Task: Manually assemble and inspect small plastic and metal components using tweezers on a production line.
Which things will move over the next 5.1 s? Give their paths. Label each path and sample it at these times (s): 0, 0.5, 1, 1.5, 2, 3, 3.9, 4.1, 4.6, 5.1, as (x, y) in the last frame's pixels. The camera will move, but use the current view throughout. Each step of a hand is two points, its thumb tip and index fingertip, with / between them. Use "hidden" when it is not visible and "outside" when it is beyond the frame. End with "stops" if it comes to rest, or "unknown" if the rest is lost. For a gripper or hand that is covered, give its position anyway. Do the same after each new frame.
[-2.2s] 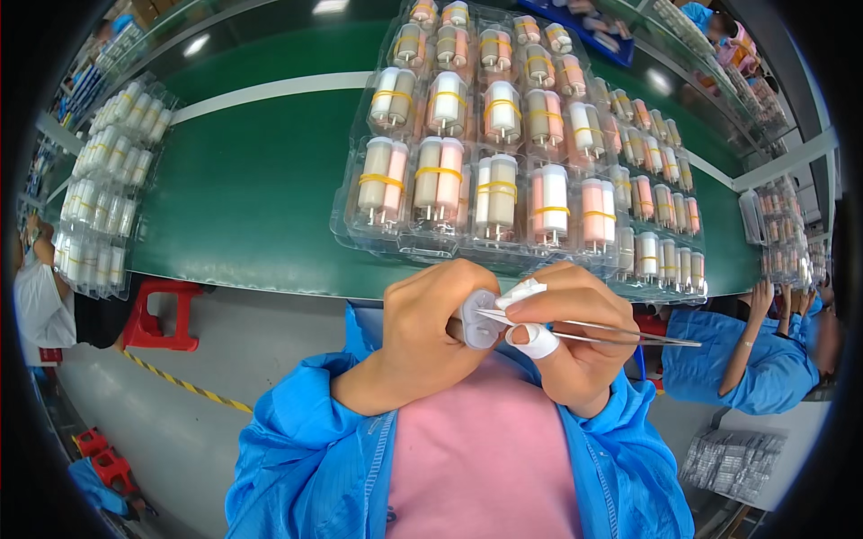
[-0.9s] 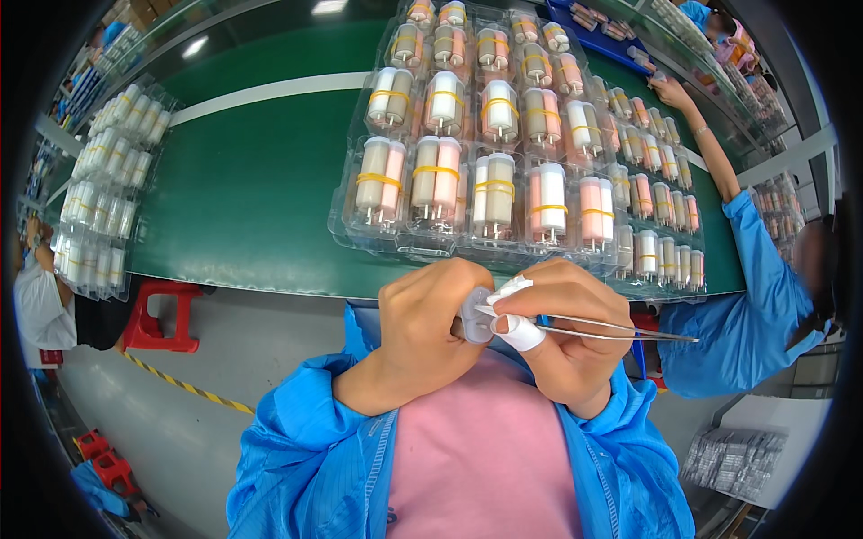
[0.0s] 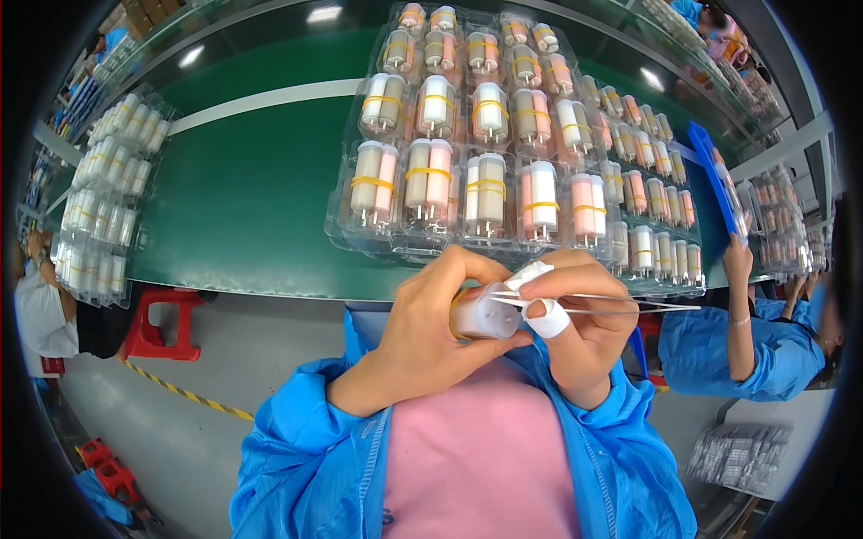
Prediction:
metal tweezers: (593, 303) (593, 339) (594, 331) (594, 336) (592, 341) (588, 357) (600, 331) stops
left hand: (520, 325)/(501, 278) (511, 325)/(498, 290) (507, 325)/(496, 290) (510, 324)/(498, 293) (505, 318)/(491, 291) (513, 333)/(499, 299) stops
right hand: (518, 308)/(528, 286) (501, 344)/(517, 323) (502, 338)/(516, 321) (500, 340)/(518, 321) (494, 338)/(505, 321) (492, 353)/(506, 327) (512, 325)/(525, 310) stops

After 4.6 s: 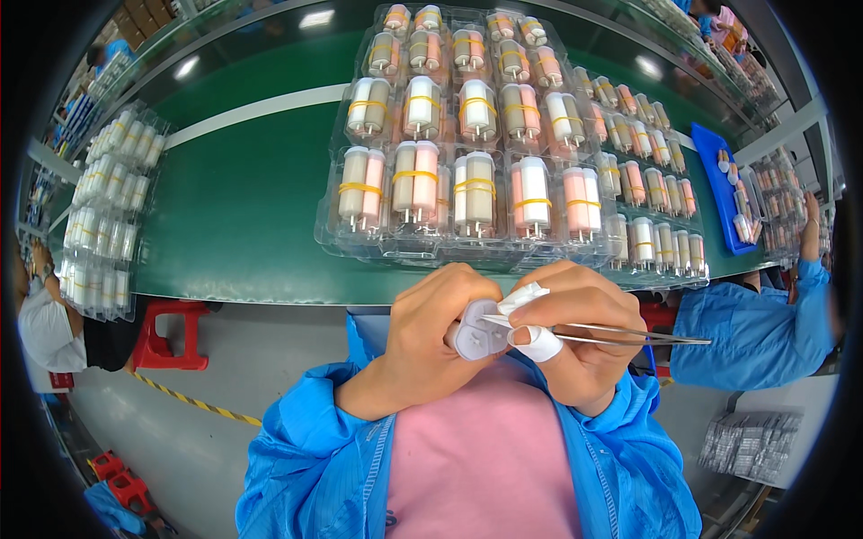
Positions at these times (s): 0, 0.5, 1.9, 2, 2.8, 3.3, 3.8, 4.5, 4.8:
metal tweezers: (597, 333) (594, 332) (594, 345) (593, 356) (596, 334) (583, 338) (583, 337) (579, 332) (575, 318)
rubber-banded bundle of three plastic cylinders: (477, 330) (475, 328) (479, 323) (478, 319) (472, 307) stops
left hand: (519, 332)/(498, 303) (517, 328)/(495, 301) (507, 313)/(490, 293) (502, 307)/(487, 289) (511, 319)/(496, 278) (505, 312)/(496, 282) (503, 312)/(495, 283) (496, 309)/(490, 284) (498, 303)/(486, 282)
right hand: (509, 331)/(515, 316) (505, 332)/(516, 309) (497, 333)/(507, 313) (494, 332)/(505, 313) (505, 337)/(520, 311) (490, 338)/(501, 318) (491, 335)/(499, 317) (486, 327)/(493, 308) (494, 321)/(498, 303)

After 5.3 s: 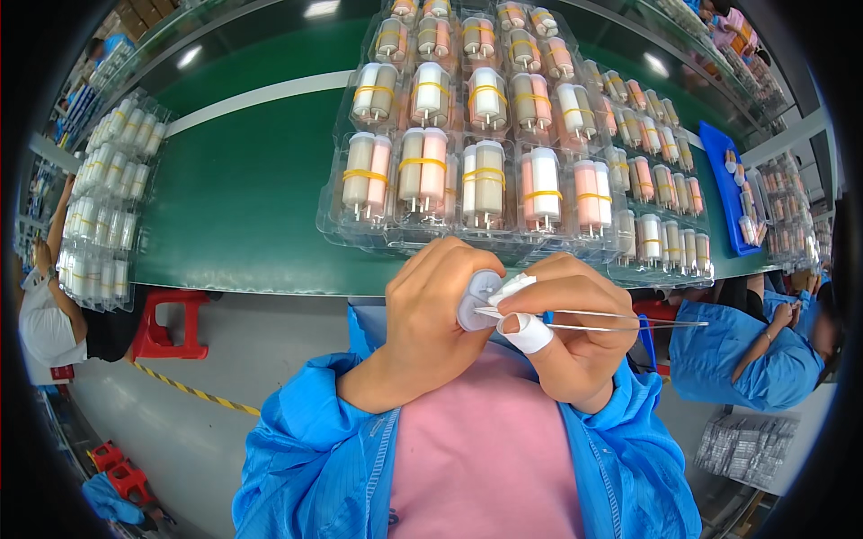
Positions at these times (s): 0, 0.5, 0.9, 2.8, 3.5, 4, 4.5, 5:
metal tweezers: (591, 321) (594, 310) (596, 313) hidden (595, 308) (596, 316) (597, 291) (597, 305)
left hand: (505, 299)/(496, 274) (492, 285)/(486, 266) (503, 300)/(490, 279) (499, 297)/(491, 277) (499, 295)/(491, 277) (500, 296)/(490, 279) (489, 286)/(481, 272) (512, 306)/(492, 284)

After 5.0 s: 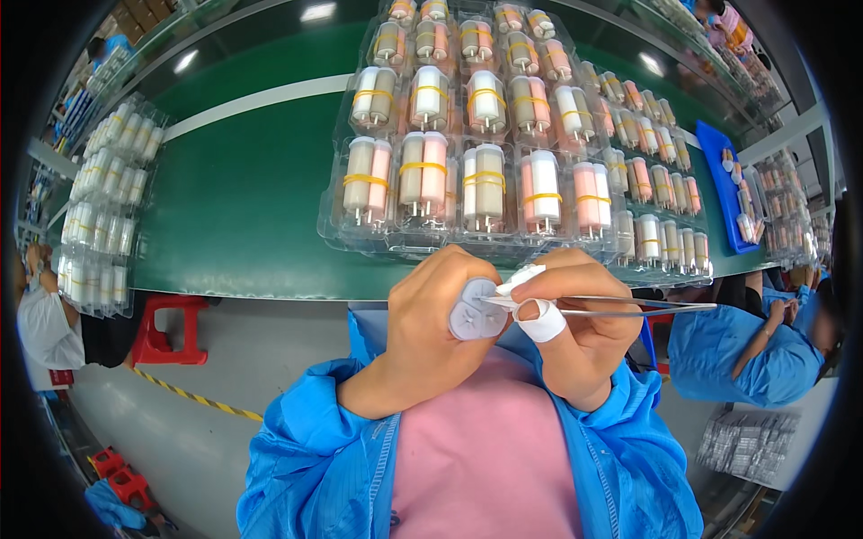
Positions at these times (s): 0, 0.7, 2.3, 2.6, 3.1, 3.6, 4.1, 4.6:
metal tweezers: (599, 306) (599, 288) (576, 272) (623, 275) (684, 278) (678, 250) (615, 310) (566, 296)
rubber-banded bundle of three plastic cylinders: (476, 310) (457, 293) (556, 247) (559, 210) outside outside outside outside
rubber-banded bundle of three plastic cylinders: (510, 19) (510, 19) (510, 19) (510, 19) (510, 19) (520, 15) outside (413, 269)
left hand: (514, 308)/(493, 287) (523, 326)/(502, 295) (603, 282)/(553, 207) (598, 247)/(558, 163) (478, 8)/outside (510, 33)/(495, 7) outside (479, 284)/(442, 258)
right hand: (514, 308)/(521, 286) (526, 297)/(534, 272) (556, 301)/(546, 295) (608, 293)/(580, 298) (694, 278)/(643, 289) (692, 253)/(655, 258) (576, 310)/(581, 293) (529, 299)/(535, 282)

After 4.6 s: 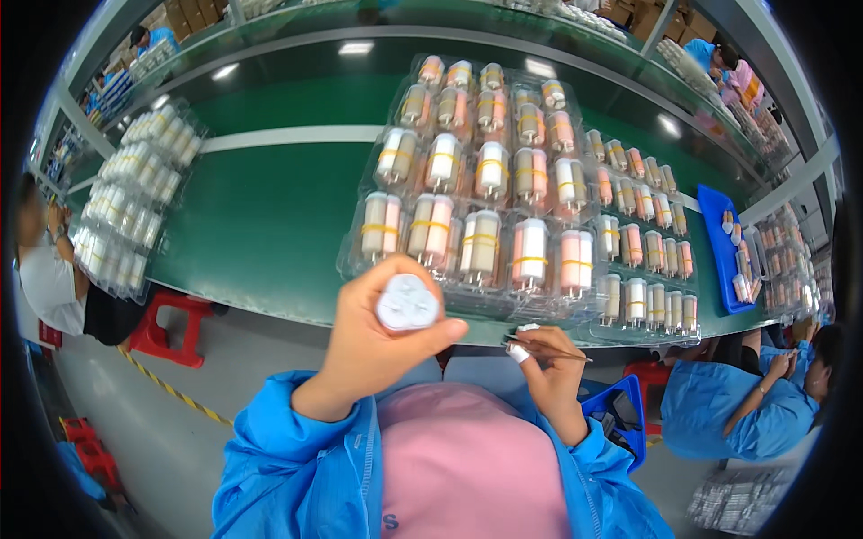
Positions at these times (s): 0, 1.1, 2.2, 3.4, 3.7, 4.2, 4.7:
metal tweezers: (549, 349) (551, 369) (549, 367) (551, 370) (551, 366) (550, 387) (554, 354)
rubber-banded bundle of three plastic cylinders: (407, 305) (461, 355) (462, 352) (463, 352) (463, 354) (462, 352) (462, 363)
left hand: (462, 325)/(434, 300) (483, 368)/(474, 343) (484, 365)/(473, 342) (490, 366)/(476, 343) (491, 369)/(476, 345) (481, 362)/(472, 340) (488, 378)/(481, 354)
right hand: (515, 349)/(521, 334) (476, 386)/(494, 353) (475, 374)/(490, 351) (478, 372)/(487, 353) (480, 370)/(491, 352) (473, 373)/(484, 355) (488, 361)/(498, 339)

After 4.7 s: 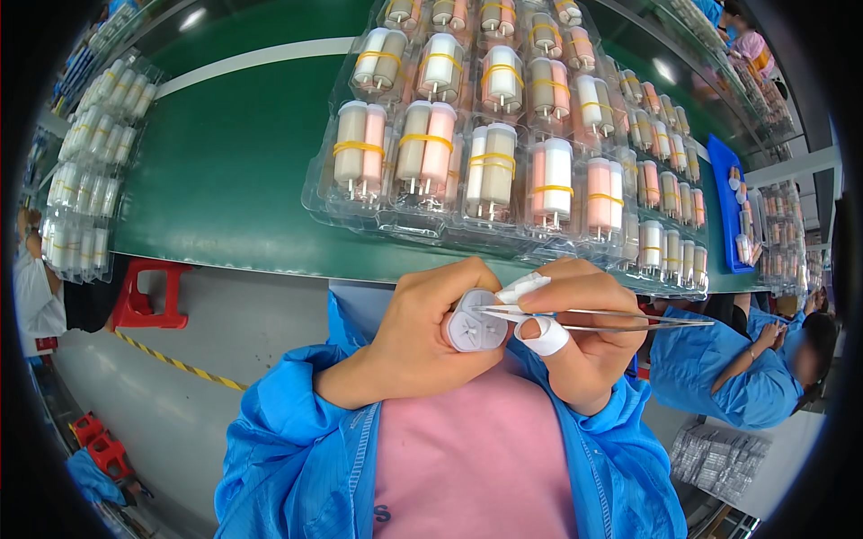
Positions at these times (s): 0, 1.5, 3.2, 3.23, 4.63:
left hand: (502, 336)/(494, 308) (501, 334)/(494, 307) (505, 334)/(494, 310) (504, 335)/(494, 308) (503, 318)/(494, 293)
right hand: (511, 324)/(526, 298) (518, 315)/(524, 297) (530, 325)/(545, 301) (527, 327)/(543, 303) (500, 332)/(518, 313)

